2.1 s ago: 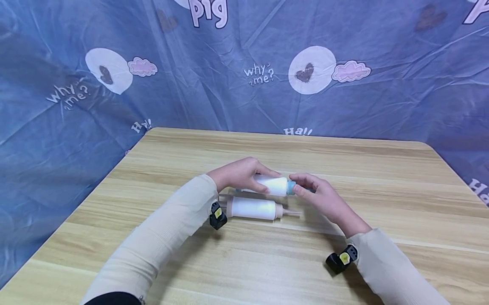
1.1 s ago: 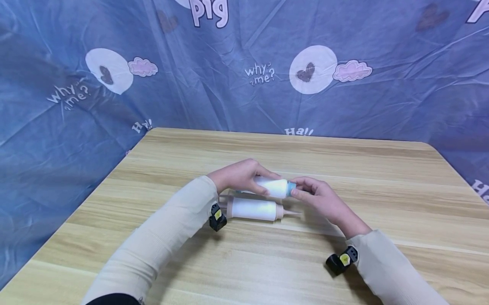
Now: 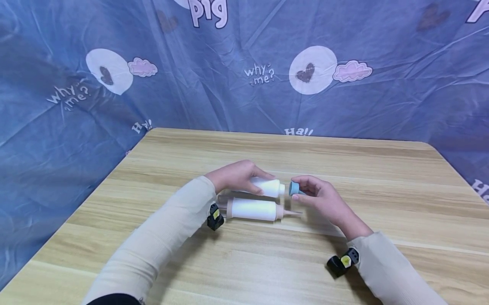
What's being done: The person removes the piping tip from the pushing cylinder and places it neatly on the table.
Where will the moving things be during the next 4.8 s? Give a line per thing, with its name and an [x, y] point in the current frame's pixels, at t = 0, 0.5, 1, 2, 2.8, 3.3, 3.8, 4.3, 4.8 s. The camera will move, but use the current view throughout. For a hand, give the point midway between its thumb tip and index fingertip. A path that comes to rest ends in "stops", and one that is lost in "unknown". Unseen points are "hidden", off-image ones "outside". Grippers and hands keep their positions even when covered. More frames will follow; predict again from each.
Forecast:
white piping cylinder with blue plunger cap: [251, 185] [243, 185] [239, 185] [240, 187] [237, 184] stops
blue screw ring: [294, 188] [293, 190] [293, 191] [291, 191] [290, 190] [286, 189] [286, 190] [283, 185] [278, 183]
left hand: [273, 188] [267, 188] [264, 189] [265, 190] [277, 182] [290, 186] [291, 189] [287, 183] [283, 182]

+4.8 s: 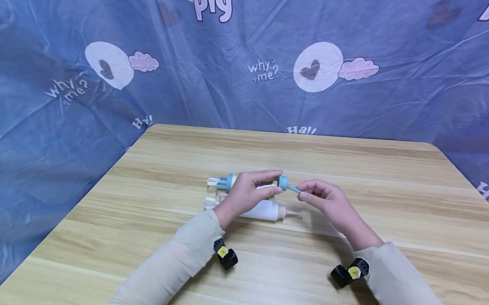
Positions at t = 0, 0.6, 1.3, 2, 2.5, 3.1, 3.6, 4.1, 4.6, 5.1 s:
blue screw ring: [283, 182] [284, 186] [288, 188] [289, 191] [289, 188] [290, 188] [293, 188] [303, 189] [324, 188] [351, 189]
blue piping tip: [294, 189] [294, 187] [284, 188] [282, 190] [281, 188] [283, 188] [285, 189] [289, 190] [301, 188] [317, 186]
left hand: [288, 181] [290, 185] [292, 186] [294, 189] [293, 187] [295, 187] [297, 187] [300, 190] [311, 189] [328, 187]
right hand: [304, 193] [304, 191] [302, 192] [301, 195] [301, 189] [297, 190] [300, 189] [311, 189] [332, 188] [353, 185]

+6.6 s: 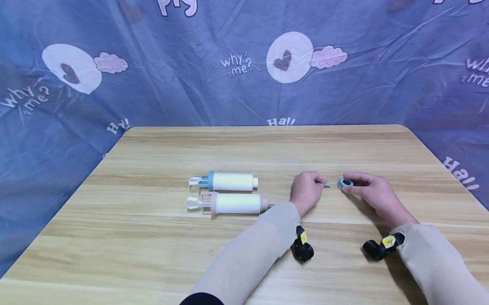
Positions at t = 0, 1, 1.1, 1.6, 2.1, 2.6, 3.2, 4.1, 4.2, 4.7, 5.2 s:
left hand: [331, 185] [330, 171] [326, 166] [296, 164] [263, 189] [254, 201] [255, 206] [259, 206] [260, 207] [262, 208] [265, 208]
right hand: [350, 181] [348, 175] [344, 174] [330, 173] [319, 177] [315, 179] [314, 182] [304, 186] [302, 188] [284, 198] [278, 201]

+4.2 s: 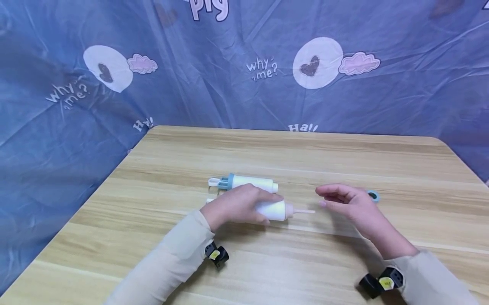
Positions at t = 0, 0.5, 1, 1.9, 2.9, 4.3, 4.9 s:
right hand: [325, 198] [306, 206] [299, 210] [297, 213] stops

